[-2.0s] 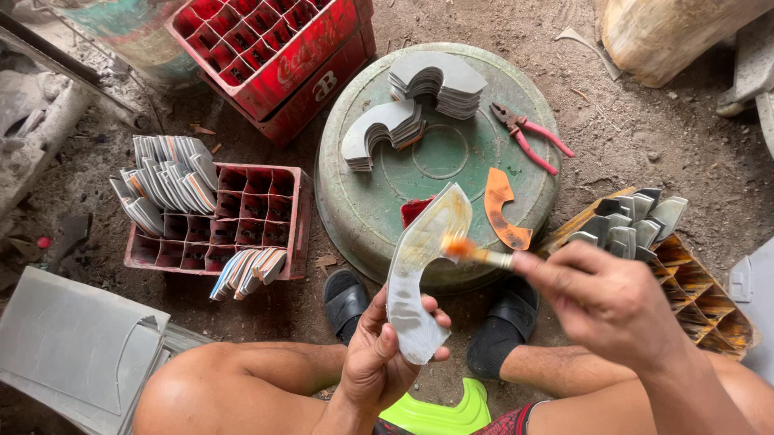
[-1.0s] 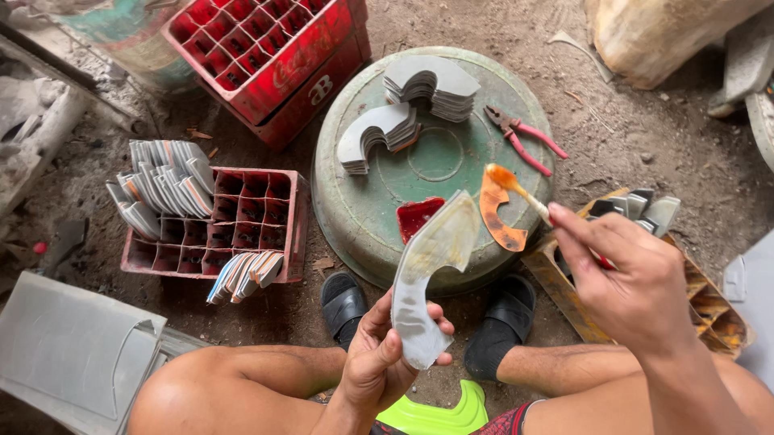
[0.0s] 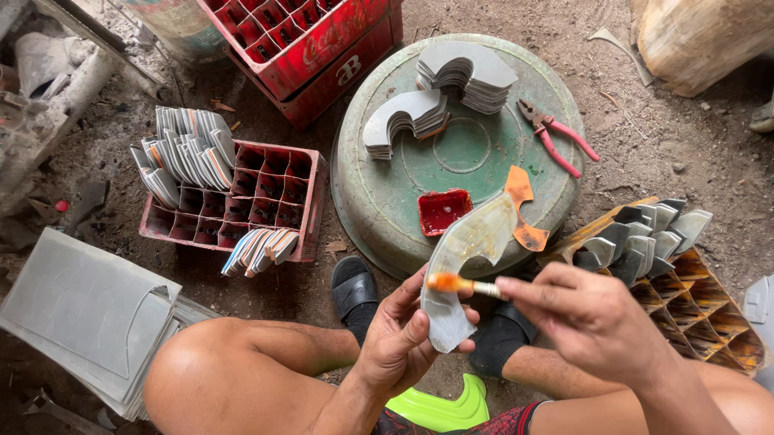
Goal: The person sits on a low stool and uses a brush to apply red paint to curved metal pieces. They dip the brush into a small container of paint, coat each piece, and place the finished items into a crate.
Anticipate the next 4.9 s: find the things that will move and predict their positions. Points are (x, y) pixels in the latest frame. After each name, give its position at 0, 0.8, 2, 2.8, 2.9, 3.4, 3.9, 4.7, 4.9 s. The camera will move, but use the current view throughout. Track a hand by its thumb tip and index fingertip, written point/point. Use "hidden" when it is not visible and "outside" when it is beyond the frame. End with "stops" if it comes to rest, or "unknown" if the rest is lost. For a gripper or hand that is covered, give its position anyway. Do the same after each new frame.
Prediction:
toothbrush with orange-stained head: (486, 289) (532, 234) (498, 250) (541, 210) (561, 187) (497, 251) (518, 221) (489, 239) (526, 222)
gray curved metal piece: (450, 260) (427, 255) (469, 218) (473, 239) (469, 237) (466, 227) (470, 233) stops
left hand: (420, 316)/(435, 265) (408, 319)/(416, 266) (418, 286)/(418, 269) (405, 295)/(409, 291) (412, 295)/(407, 290) (419, 292)/(424, 255) (415, 285)/(422, 260) stops
right hand: (525, 314)/(502, 282) (557, 269)/(548, 236) (541, 285)/(515, 251) (576, 244)/(559, 211) (590, 225)/(580, 192) (525, 282)/(509, 250) (538, 254)/(531, 222) (514, 273)/(503, 241) (548, 252)/(543, 223)

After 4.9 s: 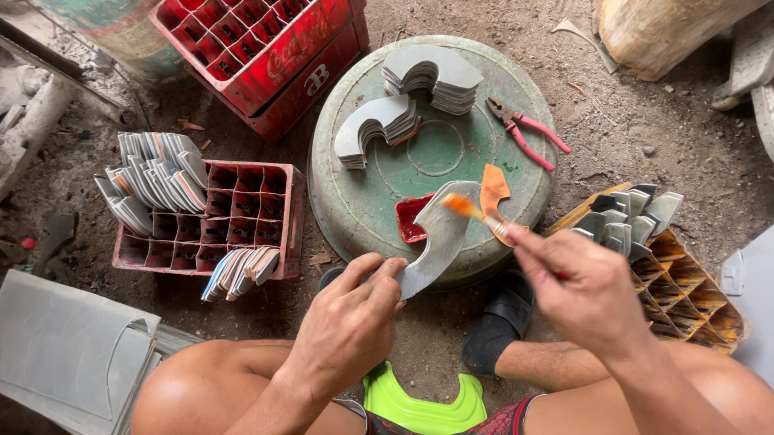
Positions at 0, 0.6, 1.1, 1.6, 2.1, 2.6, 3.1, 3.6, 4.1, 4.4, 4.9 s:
toothbrush with orange-stained head: (497, 227) (515, 225) (470, 264) (465, 275) (578, 232) (461, 314) (480, 216) (442, 222) (436, 234) (442, 247) (488, 233)
gray curved metal piece: (444, 242) (447, 242) (439, 228) (430, 225) (446, 242) (425, 283) (404, 251) (355, 231) (357, 230) (357, 230) (407, 275)
left hand: (394, 302)/(394, 278) (397, 303)/(399, 262) (406, 296)/(395, 259) (408, 292)/(389, 253) (402, 304)/(393, 262) (421, 318)/(404, 246) (424, 287)/(418, 259) (378, 264)/(371, 235) (377, 259)/(369, 231) (372, 259)/(372, 234) (397, 299)/(432, 276)
right hand: (520, 255)/(513, 227) (542, 257)/(531, 225) (509, 297)/(487, 264) (495, 303)/(473, 269) (535, 260)/(544, 236) (474, 327)/(480, 307) (482, 237)/(494, 216) (461, 228)/(449, 219) (457, 244)/(448, 233) (464, 250)/(456, 242) (508, 265)/(499, 240)

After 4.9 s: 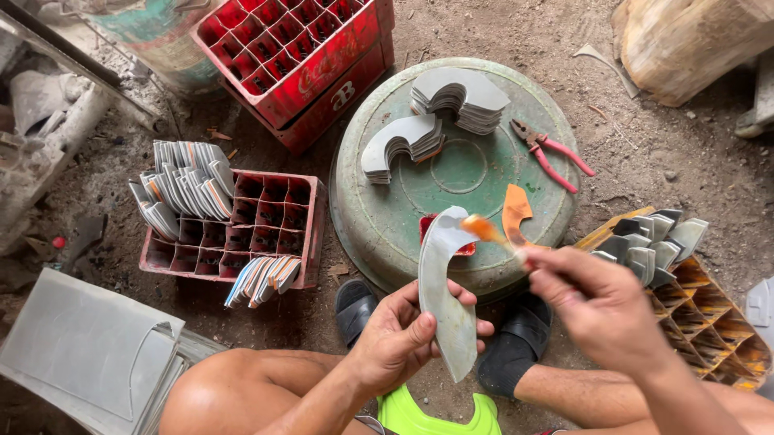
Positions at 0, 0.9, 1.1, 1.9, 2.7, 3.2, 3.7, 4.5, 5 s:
toothbrush with orange-stained head: (518, 251) (486, 276) (518, 241) (490, 263) (517, 257) (526, 245) (525, 253) (555, 238) (514, 281)
gray curved metal piece: (438, 290) (444, 296) (441, 295) (446, 292) (455, 273) (465, 280) (467, 288) (457, 281) (455, 288)
left hand: (430, 314)/(462, 292) (441, 340)/(462, 301) (442, 343)/(460, 301) (452, 344)/(465, 304) (411, 304)/(429, 267) (403, 311)/(431, 273) (405, 315)/(436, 283) (395, 315)/(428, 273) (399, 319)/(431, 276)
right hand: (537, 285)/(528, 258) (507, 297)/(503, 268) (524, 276)/(523, 248) (509, 290)/(505, 261) (541, 286)/(533, 262) (553, 274)/(541, 250) (553, 277)/(543, 253) (572, 268)/(566, 243) (549, 292)/(539, 268)

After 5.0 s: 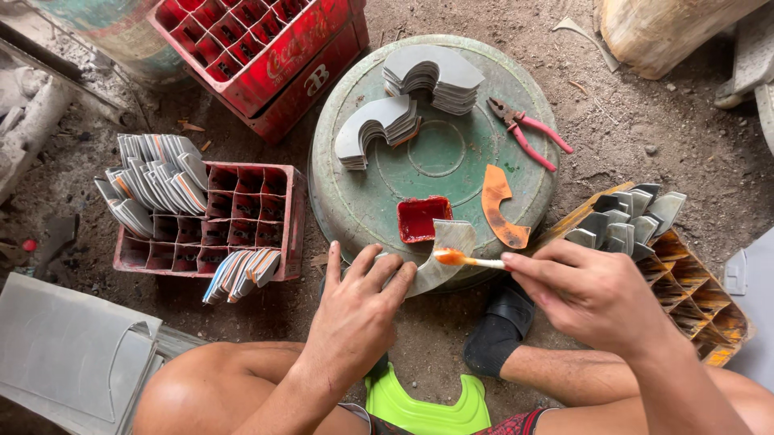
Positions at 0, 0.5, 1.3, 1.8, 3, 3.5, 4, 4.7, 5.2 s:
toothbrush with orange-stained head: (491, 263) (595, 235) outside (738, 417) (659, 399) (741, 348) (479, 210) (431, 223) (421, 255)
gray curved metal piece: (433, 274) (533, 300) (723, 334) (620, 282) (610, 276) hidden hidden hidden hidden
orange curved metal piece: (492, 211) (492, 211) (492, 211) (492, 211) (492, 211) (504, 199) (466, 276) (357, 284) (316, 296)
left hand: (378, 308)/(408, 263) (484, 342)/(509, 295) (660, 329)/(651, 279) (612, 279)/(605, 243) (611, 274)/(609, 249) (534, 210)/(503, 216) (456, 298)/(438, 295) (349, 319)/(353, 293) (328, 337)/(323, 325)
right hand: (527, 274)/(515, 249) (576, 313)/(535, 231) outside/(758, 303) (735, 407)/(698, 389) (645, 396)/(624, 385) (709, 349)/(699, 337) (510, 224)/(495, 210) (448, 237)/(440, 226) (435, 256)/(434, 250)

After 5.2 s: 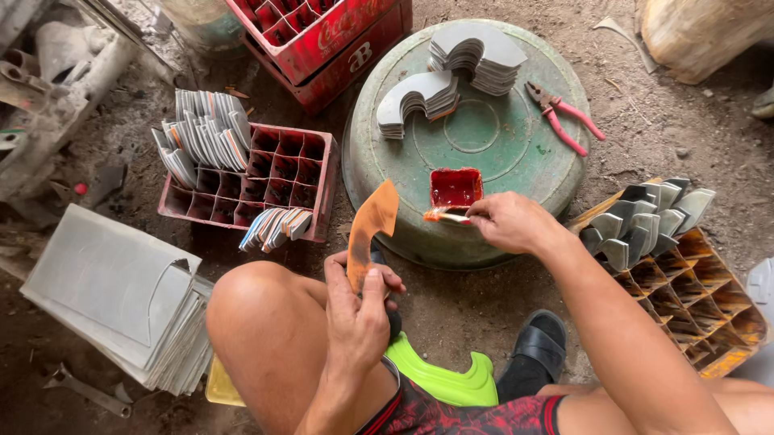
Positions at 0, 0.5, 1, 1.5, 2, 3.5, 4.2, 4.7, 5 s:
toothbrush with orange-stained head: (460, 217) (578, 135) (581, 162) (599, 160) (640, 155) (548, 223) (569, 188) (628, 162) (618, 157)
orange curved metal piece: (363, 232) (424, 139) (506, 163) (504, 167) (499, 171) (507, 186) (495, 173) (483, 176) (481, 181)
left hand: (373, 266)/(368, 257) (431, 176)/(431, 172) (516, 200)/(513, 190) (515, 207)/(512, 193) (507, 217)/(505, 202) (470, 213)/(500, 213) (476, 213)/(493, 210) (464, 203)/(481, 210) (465, 206)/(483, 213)
right hand: (474, 219)/(472, 215) (603, 170)/(588, 150) (587, 192)/(594, 167) (605, 189)/(611, 161) (638, 178)/(650, 152) (573, 245)/(564, 215) (576, 213)/(580, 178) (620, 191)/(630, 162) (616, 190)/(627, 160)

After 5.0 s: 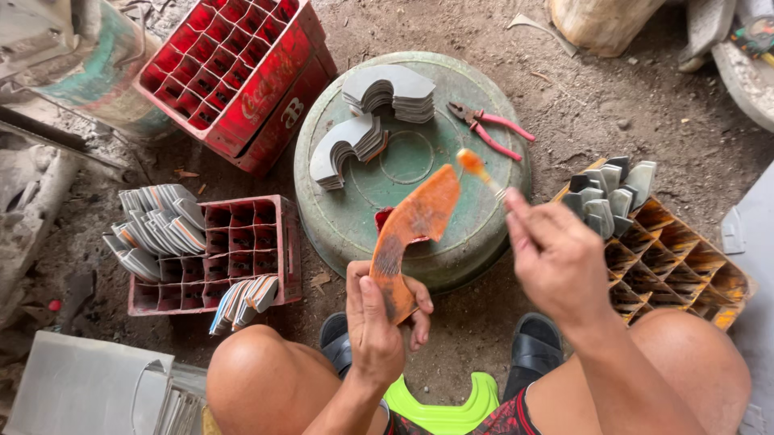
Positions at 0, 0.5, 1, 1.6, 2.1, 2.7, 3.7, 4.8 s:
toothbrush with orange-stained head: (499, 193) (499, 230) (495, 237) (473, 245) (499, 215) (493, 214) (475, 230) (487, 232)
orange curved metal piece: (398, 236) (442, 248) (432, 239) (429, 239) (432, 239) (435, 240) (434, 242) (438, 247)
left hand: (367, 279)/(392, 276) (414, 300)/(398, 260) (409, 293)/(397, 252) (409, 291)/(396, 249) (405, 296)/(392, 255) (406, 297)/(394, 254) (405, 298)/(395, 254) (400, 299)/(399, 258)
right hand: (509, 224)/(507, 195) (525, 249)/(514, 228) (515, 267)/(502, 242) (498, 270)/(489, 244) (521, 236)/(518, 213) (497, 241)/(495, 217) (497, 242)/(494, 216) (505, 254)/(494, 231)

